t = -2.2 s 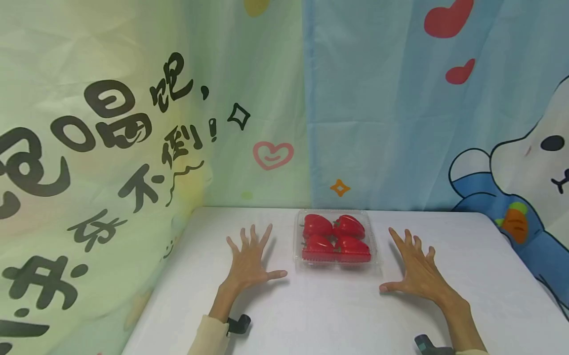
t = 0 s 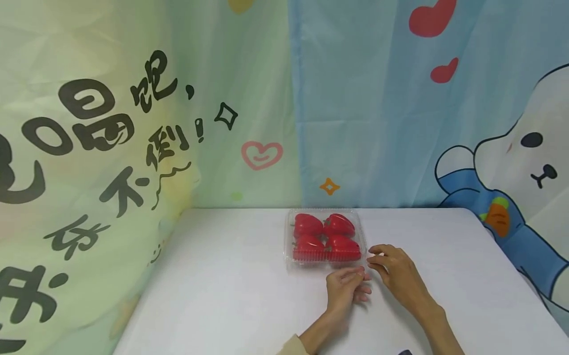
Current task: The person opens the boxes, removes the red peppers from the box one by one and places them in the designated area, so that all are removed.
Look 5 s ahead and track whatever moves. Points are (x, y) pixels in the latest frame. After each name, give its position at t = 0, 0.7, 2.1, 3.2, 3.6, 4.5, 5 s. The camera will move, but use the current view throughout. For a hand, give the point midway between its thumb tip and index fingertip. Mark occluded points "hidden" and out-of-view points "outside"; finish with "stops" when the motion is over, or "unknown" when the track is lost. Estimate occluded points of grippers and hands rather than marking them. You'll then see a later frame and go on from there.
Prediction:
right hand: (374, 261) (377, 258) (377, 257) (379, 258) (380, 258) (376, 223) (381, 210)

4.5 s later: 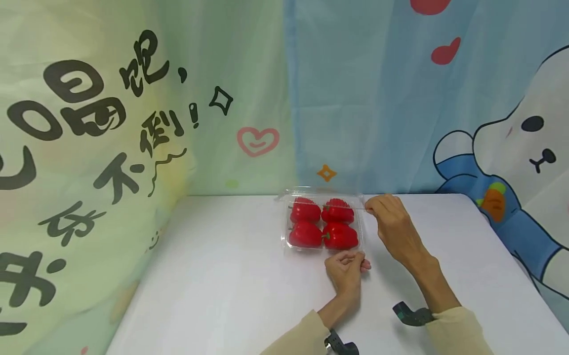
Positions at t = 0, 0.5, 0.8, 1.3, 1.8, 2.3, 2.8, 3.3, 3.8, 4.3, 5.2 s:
clear plastic clamshell box: (324, 222) (326, 221) (326, 220) (327, 219) (326, 219) (325, 229) (322, 235) (323, 238) (324, 240) stops
left hand: (366, 248) (368, 248) (356, 254) (309, 249) (308, 249) (308, 264) (303, 274) (303, 276) (304, 279) (305, 283) (305, 284)
right hand: (372, 210) (377, 197) (379, 191) (378, 186) (378, 183) (373, 173) (365, 173) (362, 182) (360, 190) (357, 199) (364, 203)

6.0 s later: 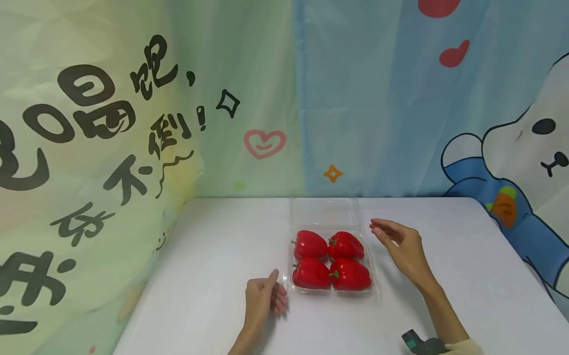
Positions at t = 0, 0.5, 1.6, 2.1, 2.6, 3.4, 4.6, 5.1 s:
left hand: (290, 278) (283, 261) (295, 231) stops
right hand: (376, 225) (366, 246) (355, 268) (353, 270) (352, 271) (352, 269) (356, 265) (358, 262)

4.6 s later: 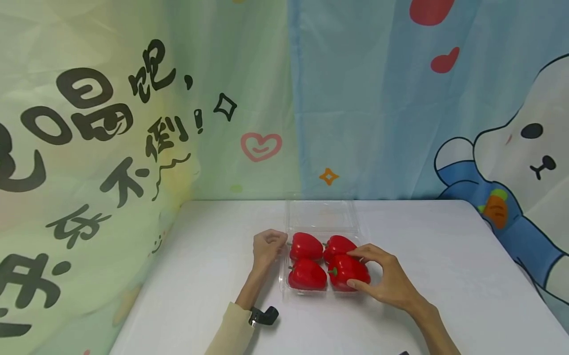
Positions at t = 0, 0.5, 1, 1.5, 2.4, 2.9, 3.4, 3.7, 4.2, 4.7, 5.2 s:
red bell pepper: (349, 272) (350, 271) (352, 270) (354, 268) (366, 260) (373, 257) (379, 254) (383, 250) (389, 247) (390, 244) (393, 238)
right hand: (352, 266) (354, 263) (356, 261) (358, 259) (372, 252) (380, 250) (386, 246) (391, 243) (397, 238) (399, 235) (401, 230)

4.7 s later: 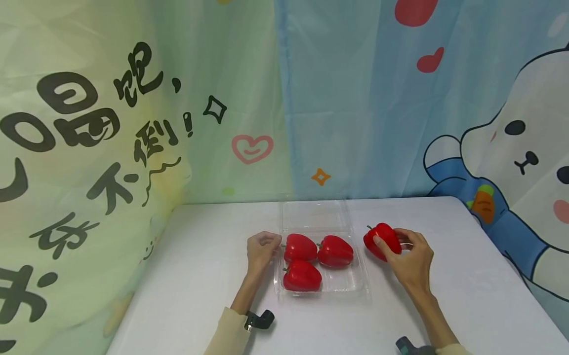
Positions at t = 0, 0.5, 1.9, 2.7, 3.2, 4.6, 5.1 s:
red bell pepper: (382, 242) (385, 236) (377, 219) stops
right hand: (391, 233) (393, 227) (385, 211) (381, 216) (382, 217) (346, 240) (341, 245)

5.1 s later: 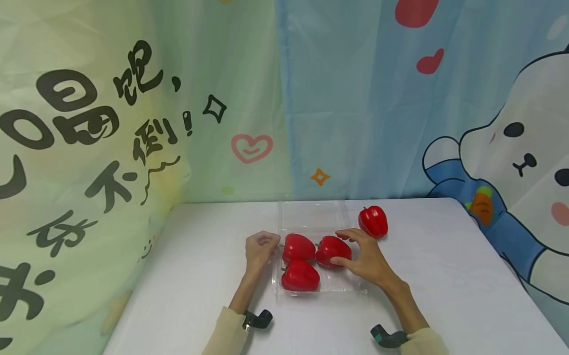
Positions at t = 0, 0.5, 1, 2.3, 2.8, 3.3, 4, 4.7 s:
red bell pepper: (333, 251) (334, 252) (333, 253) (335, 251) (335, 250) (340, 245) (362, 243) (381, 248)
right hand: (340, 245) (339, 247) (339, 248) (337, 248) (337, 246) (344, 242) (365, 239) (384, 243)

